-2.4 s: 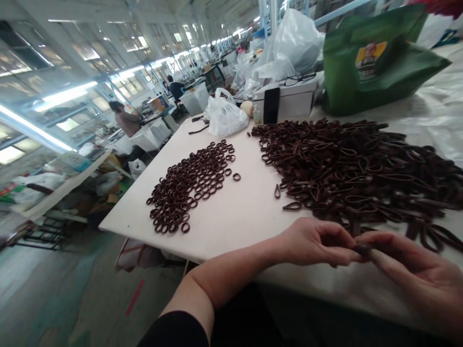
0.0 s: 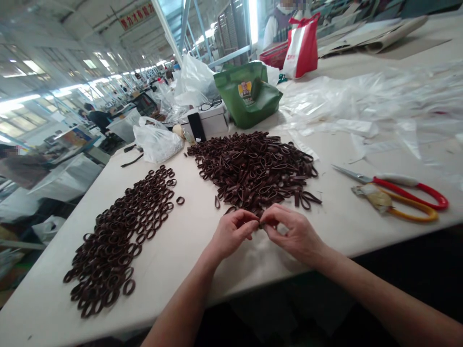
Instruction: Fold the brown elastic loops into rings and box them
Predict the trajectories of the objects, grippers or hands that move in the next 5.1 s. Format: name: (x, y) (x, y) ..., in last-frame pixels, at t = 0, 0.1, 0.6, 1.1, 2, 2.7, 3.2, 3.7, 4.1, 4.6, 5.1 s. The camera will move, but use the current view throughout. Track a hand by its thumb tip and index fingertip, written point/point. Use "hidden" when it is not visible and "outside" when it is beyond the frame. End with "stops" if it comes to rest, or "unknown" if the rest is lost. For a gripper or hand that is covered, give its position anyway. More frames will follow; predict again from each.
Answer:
brown elastic loop: (260, 223) (264, 223) (267, 223) (268, 227) (263, 225) (179, 203) stops
brown elastic loop: (217, 201) (217, 201) (217, 201) (217, 201) (217, 201) (217, 201) (217, 199) (267, 227) (260, 226) (267, 228) (268, 224)
left hand: (258, 221)/(257, 222) (265, 227)/(262, 228) (265, 221)/(258, 229) (276, 236)/(265, 236) (257, 228)/(257, 227) (192, 202)/(187, 203) (221, 207)/(220, 210) (269, 240)/(264, 238) (252, 225)/(252, 224) (263, 229)/(259, 229) (259, 227)/(260, 220)
right hand: (266, 223)/(262, 227) (268, 222)/(265, 225) (261, 228)/(259, 211) (273, 222)/(267, 221) (272, 225)/(267, 224) (267, 220)/(263, 217) (268, 222)/(262, 221) (271, 222)/(261, 219) (267, 230)/(265, 232) (266, 231)/(266, 233) (267, 226)/(268, 225)

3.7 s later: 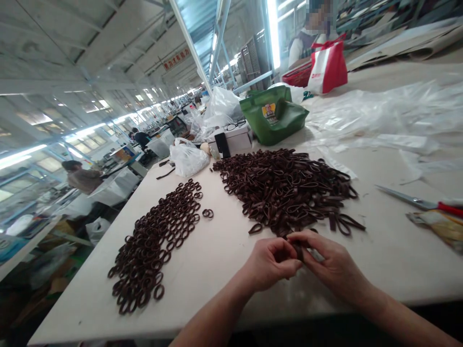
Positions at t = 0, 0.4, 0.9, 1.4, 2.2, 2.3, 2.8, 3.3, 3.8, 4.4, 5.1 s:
brown elastic loop: (298, 251) (288, 249) (297, 252) (297, 247) (219, 213) (215, 212) stops
brown elastic loop: (255, 229) (255, 229) (255, 229) (255, 229) (255, 229) (255, 229) (251, 225) (273, 237) (301, 250) (294, 253) (294, 244)
left hand: (301, 265)/(294, 262) (280, 246)/(280, 245) (293, 252)/(288, 251) (289, 249)/(289, 241) (223, 214)/(221, 217) (234, 218)/(232, 222) (254, 229)/(253, 227) (273, 238)/(272, 238) (301, 261)/(295, 261) (296, 251)/(294, 250) (299, 253)/(292, 244)
right hand: (302, 245)/(290, 240) (298, 253)/(295, 256) (297, 254)/(297, 257) (297, 249)/(299, 248) (302, 240)/(297, 233) (302, 240)/(297, 235) (300, 242)/(293, 240) (299, 243)/(289, 234) (304, 245)/(294, 242) (297, 255)/(296, 257) (302, 244)/(300, 241)

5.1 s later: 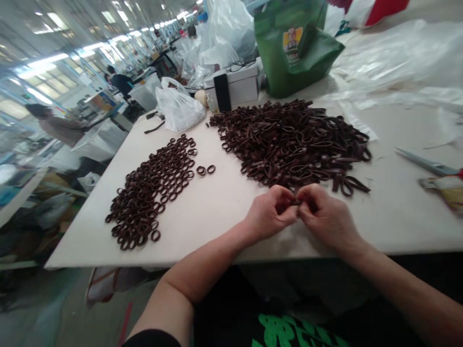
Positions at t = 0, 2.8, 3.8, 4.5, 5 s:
brown elastic loop: (296, 202) (288, 209) (233, 173) (214, 170) (214, 170)
left hand: (299, 210)/(294, 202) (298, 204)/(292, 208) (239, 174)/(233, 174) (283, 204)/(283, 202) (296, 209)/(294, 207)
right hand: (305, 202)/(302, 200) (305, 219)/(303, 216) (313, 194)/(307, 189) (311, 196)/(303, 194) (308, 200)/(296, 200)

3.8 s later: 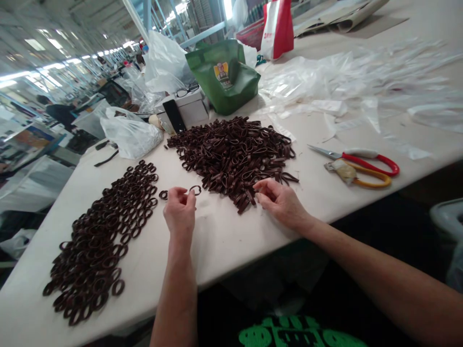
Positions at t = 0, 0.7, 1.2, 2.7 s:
brown elastic loop: (194, 190) (173, 192) stops
left hand: (195, 192)/(191, 192) (241, 208)/(241, 207) (250, 211)/(249, 209) (246, 210)/(245, 207)
right hand: (258, 195)/(254, 191) (258, 197)/(253, 196) (255, 201)/(247, 203) (259, 202)/(255, 203)

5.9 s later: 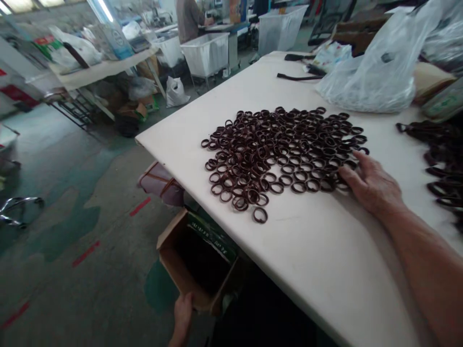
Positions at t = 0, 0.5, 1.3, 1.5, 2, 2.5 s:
open cardboard box: (199, 258) (195, 250) (207, 242) (206, 240) (201, 238) (202, 234)
bunch of brown elastic rings: (343, 172) (294, 188) (249, 215) (224, 210) hidden hidden
bunch of brown elastic rings: hidden (229, 171) (229, 171) (229, 171) (225, 164) (211, 182)
left hand: (190, 292)/(195, 295) (176, 292)/(183, 291) (174, 271)/(180, 264) (173, 266)/(179, 258) (165, 261)/(172, 258) (165, 260)/(172, 253)
right hand: (341, 166)/(353, 152) (299, 184)/(302, 165) (247, 213)/(252, 189) (223, 227)/(226, 202) (211, 183)/(212, 159) (212, 189)/(215, 171)

